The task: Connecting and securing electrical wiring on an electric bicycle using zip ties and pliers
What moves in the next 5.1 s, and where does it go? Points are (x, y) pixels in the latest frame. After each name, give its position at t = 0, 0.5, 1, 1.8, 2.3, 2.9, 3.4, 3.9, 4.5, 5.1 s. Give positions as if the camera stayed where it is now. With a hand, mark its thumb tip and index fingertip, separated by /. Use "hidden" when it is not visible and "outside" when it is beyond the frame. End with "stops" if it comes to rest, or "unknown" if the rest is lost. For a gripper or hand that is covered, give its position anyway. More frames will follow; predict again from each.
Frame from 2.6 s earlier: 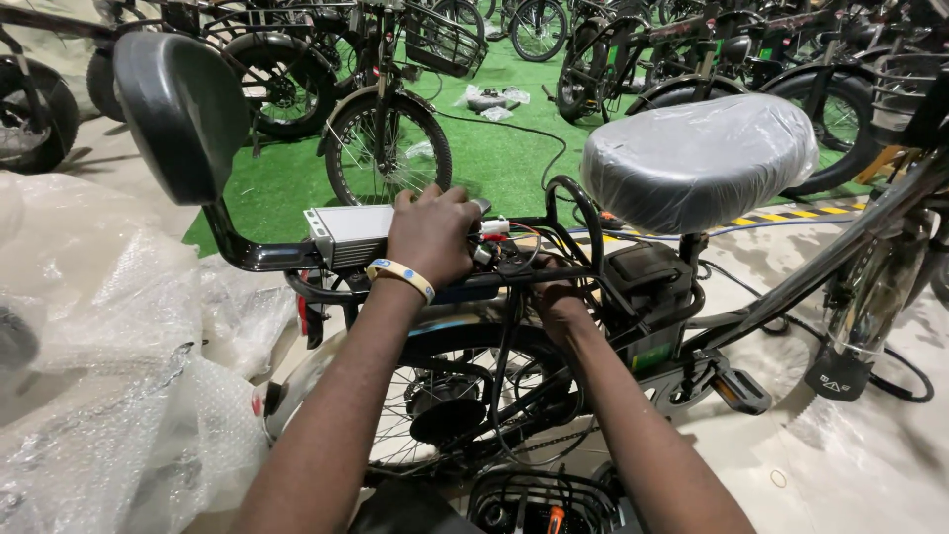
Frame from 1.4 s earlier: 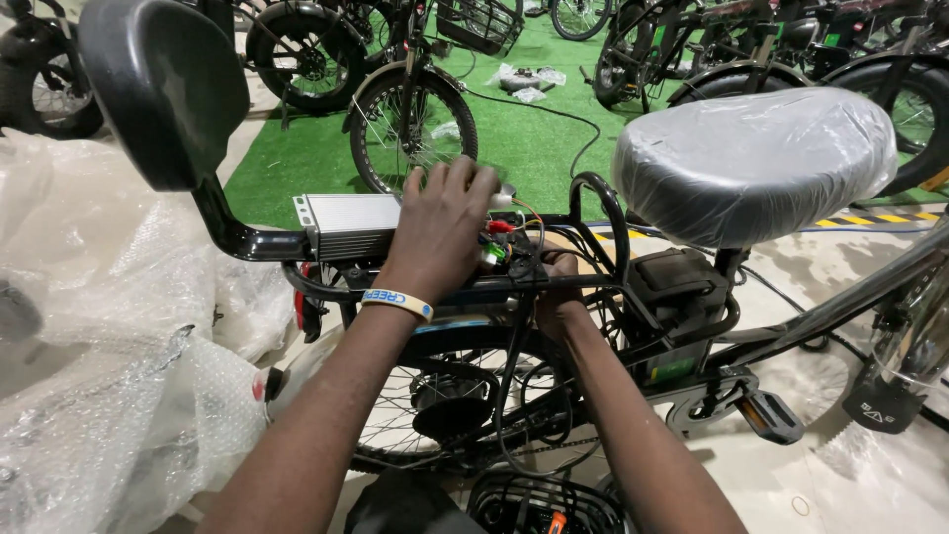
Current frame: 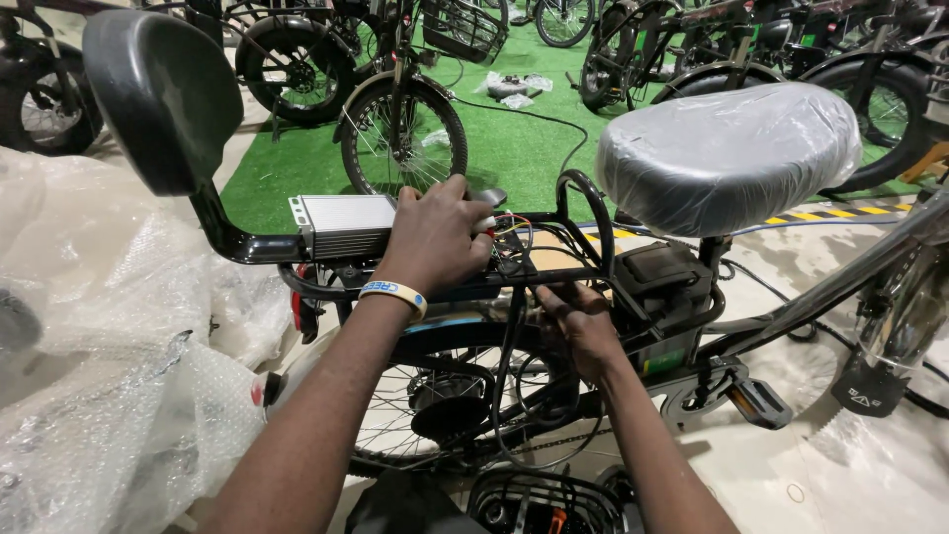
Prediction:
silver motor controller box: (351, 225) (351, 225) (351, 225) (351, 225) (354, 204) (341, 275) (306, 276) stops
multicolored wire bundle with connectors: (501, 233) (494, 218) (487, 235) (462, 232) (453, 222) (457, 237) (477, 234) stops
black cable bundle: (549, 297) (546, 273) (542, 293) (544, 273) (541, 269) (544, 263) (538, 296) (541, 276) stops
left hand: (476, 237)/(481, 223) (495, 190)/(469, 202) (466, 190)/(456, 210) (463, 174)/(458, 188) (409, 224)/(390, 159) (436, 233)/(374, 204) (465, 221)/(471, 220) (459, 222)/(455, 216) (468, 211)/(469, 202) (469, 210)/(480, 201)
right hand: (538, 291)/(538, 286) (516, 252)/(517, 245) (520, 287)/(534, 278) (533, 269)/(534, 271) (523, 268)/(516, 249) (514, 255)/(514, 243) (532, 313)/(524, 296) (535, 285)/(529, 269) (550, 269)/(561, 262) (521, 281)/(522, 253)

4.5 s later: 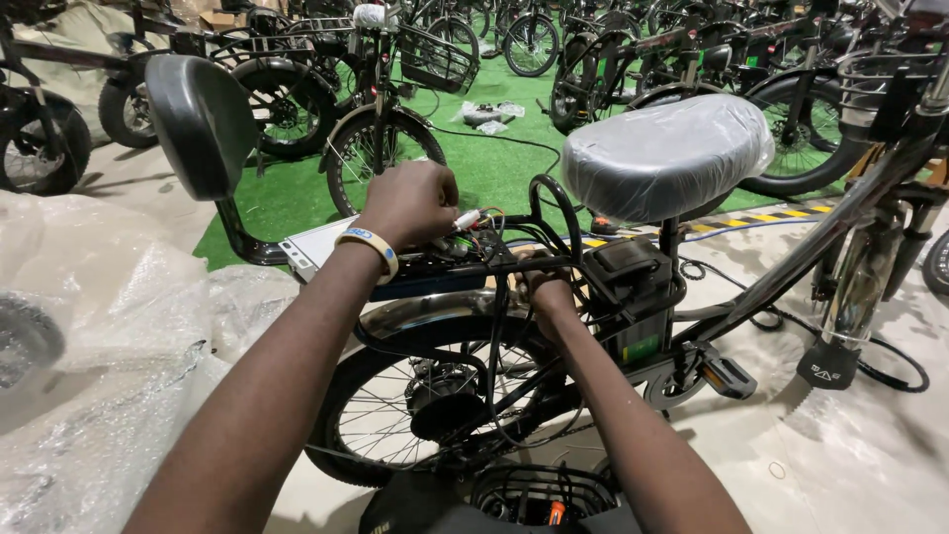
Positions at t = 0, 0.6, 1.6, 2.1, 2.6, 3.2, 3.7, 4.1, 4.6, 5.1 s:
multicolored wire bundle with connectors: (460, 233) (457, 234) (461, 229) (440, 232) (431, 233) (454, 234) (423, 228) (404, 224) stops
black cable bundle: (525, 273) (520, 273) (524, 272) (540, 276) (540, 297) (530, 285) (518, 269) (520, 277) (531, 293) (519, 265)
left hand: (452, 215)/(452, 208) (453, 215)/(462, 207) (458, 208)/(452, 203) (414, 189)/(409, 188) (465, 212)/(464, 212) (449, 248)/(454, 222) (465, 214)/(474, 205) (475, 229)/(473, 231) (469, 222)/(470, 219) (432, 226)/(444, 210)
right hand: (529, 268)/(539, 262) (504, 280)/(504, 255) (494, 264)/(494, 246) (533, 265)/(523, 271) (523, 295)/(536, 287) (524, 288)/(522, 289) (506, 280)/(491, 255) (504, 287)/(503, 276) (534, 303)/(535, 298) (505, 270)/(501, 261)

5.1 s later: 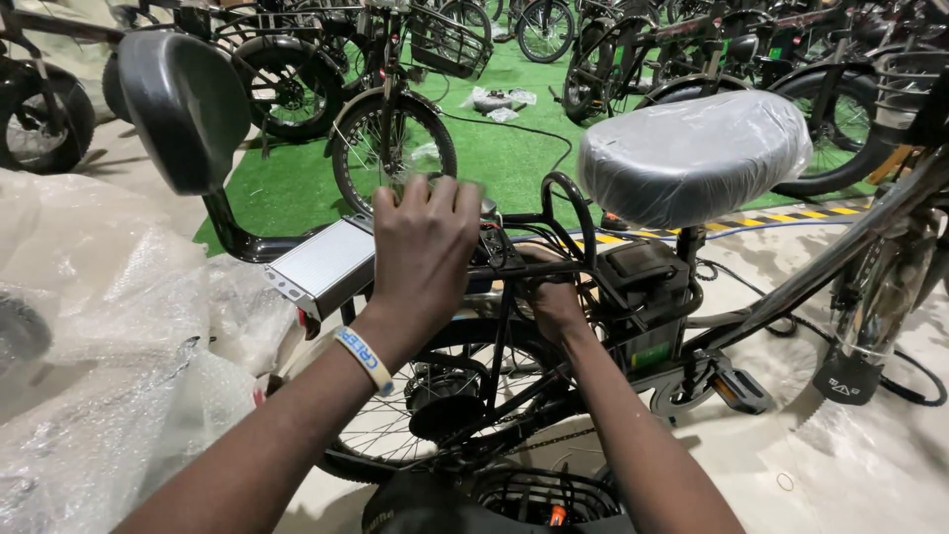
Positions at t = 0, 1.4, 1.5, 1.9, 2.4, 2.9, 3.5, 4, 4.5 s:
black cable bundle: (534, 270) (528, 296) (540, 302) (559, 310) (565, 316) (559, 320) (575, 327) (571, 321) (557, 309)
left hand: (442, 227)/(456, 210) (475, 236)/(468, 234) (465, 230)/(467, 230) (478, 232)/(481, 232) (473, 247)/(472, 249) (526, 268)/(515, 243) (548, 261)/(537, 261) (534, 257)/(535, 262) (543, 261)/(534, 276)
right hand: (517, 273)/(513, 264) (534, 308)/(524, 296) (544, 323)/(545, 300) (552, 333)/(540, 311) (595, 365)/(610, 362) (572, 332)/(568, 329) (614, 353)/(604, 364) (589, 348)/(636, 339) (559, 349)/(559, 328)

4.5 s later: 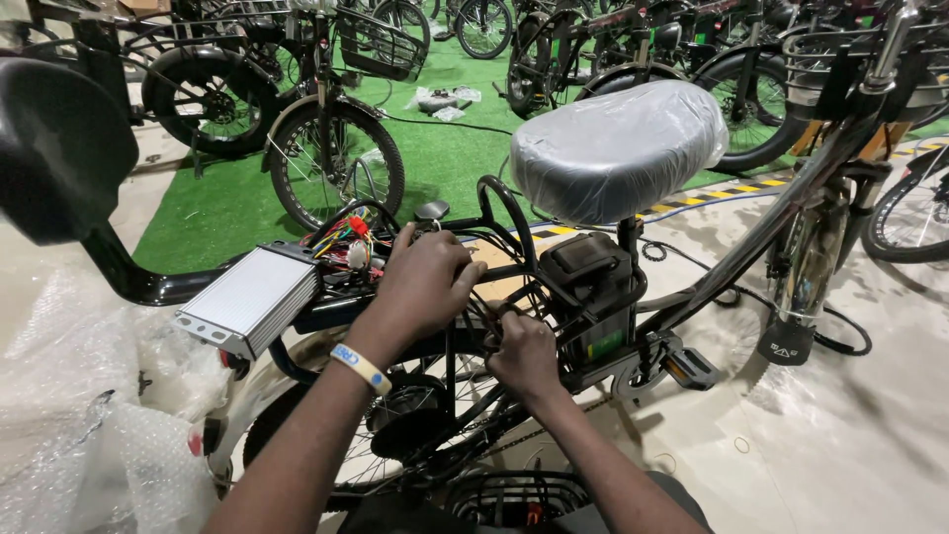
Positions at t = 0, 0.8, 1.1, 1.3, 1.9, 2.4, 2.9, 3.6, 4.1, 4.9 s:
black cable bundle: (495, 311) (531, 299) (537, 286) (534, 294) (527, 275) (533, 279) (531, 290) (536, 283) (532, 282) (537, 301)
left hand: (472, 266)/(467, 282) (552, 306)/(529, 295) (526, 283)/(515, 305) (529, 310)/(519, 303) (508, 268)/(498, 256) (514, 246)/(508, 241) (505, 242)/(504, 232) (516, 247)/(508, 251) (514, 245)/(514, 239) (544, 328)/(544, 333)
right hand: (504, 351)/(502, 330) (546, 307)/(578, 285) (538, 287)/(568, 316) (536, 282)/(546, 293) (533, 272)/(540, 258) (525, 245)/(521, 248) (535, 337)/(556, 310) (543, 291)/(554, 268) (561, 275)/(557, 284) (567, 258)/(560, 248)

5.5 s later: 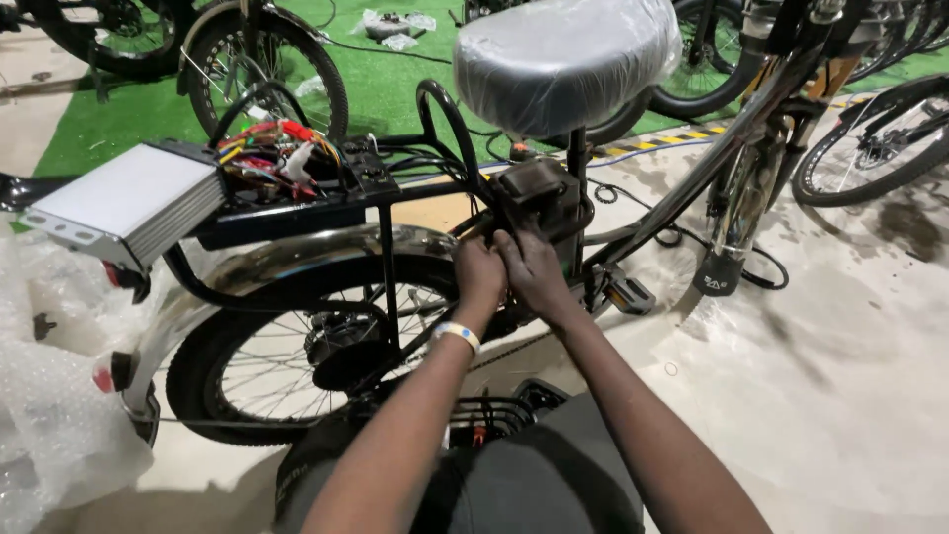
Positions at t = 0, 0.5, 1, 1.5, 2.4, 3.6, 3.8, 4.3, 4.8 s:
black cable bundle: (482, 225) (474, 237) (477, 236) (465, 235) (479, 223) (475, 228) stops
thin white zip tie: hidden hidden hidden (488, 359) (554, 187) (499, 227) (505, 232) (506, 234) (504, 241)
left hand: (489, 243)/(499, 250) (476, 239)/(472, 229) (499, 265)/(504, 247) (484, 243)/(483, 225) (480, 240)/(471, 227) (493, 230)/(477, 222) (490, 236)/(477, 233) (503, 242)/(492, 244) (493, 235)/(488, 241)
right hand: (497, 239)/(494, 238) (486, 257)/(497, 227) (479, 474)/(485, 463) (492, 385)/(499, 380) (550, 217)/(544, 203) (510, 228)/(508, 229) (515, 238)/(512, 227) (514, 249)/(515, 236) (514, 250)/(506, 245)

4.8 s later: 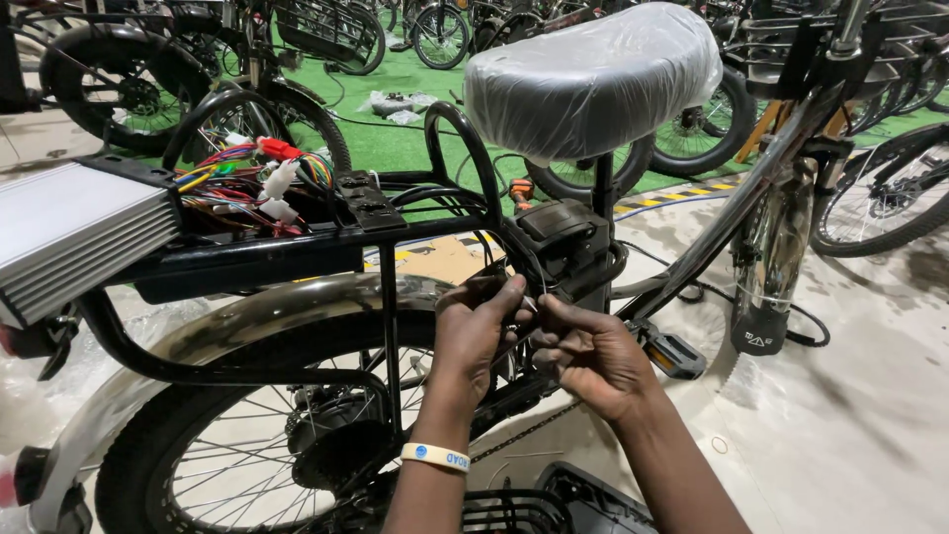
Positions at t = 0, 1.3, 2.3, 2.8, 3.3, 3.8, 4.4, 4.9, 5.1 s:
left hand: (521, 281)/(514, 289) (521, 287)/(509, 285) (528, 301)/(517, 293) (521, 289)/(523, 291) (527, 287)/(513, 286) (516, 275)/(494, 274) (506, 289)/(500, 273) (524, 302)/(502, 275) (529, 305)/(512, 284)
right hand: (547, 299)/(536, 294) (554, 299)/(544, 290) (542, 291)/(545, 293) (541, 302)/(546, 293) (540, 294)/(538, 290) (529, 321)/(527, 321) (605, 265)/(610, 247) (612, 256)/(606, 249) (596, 265)/(590, 258)

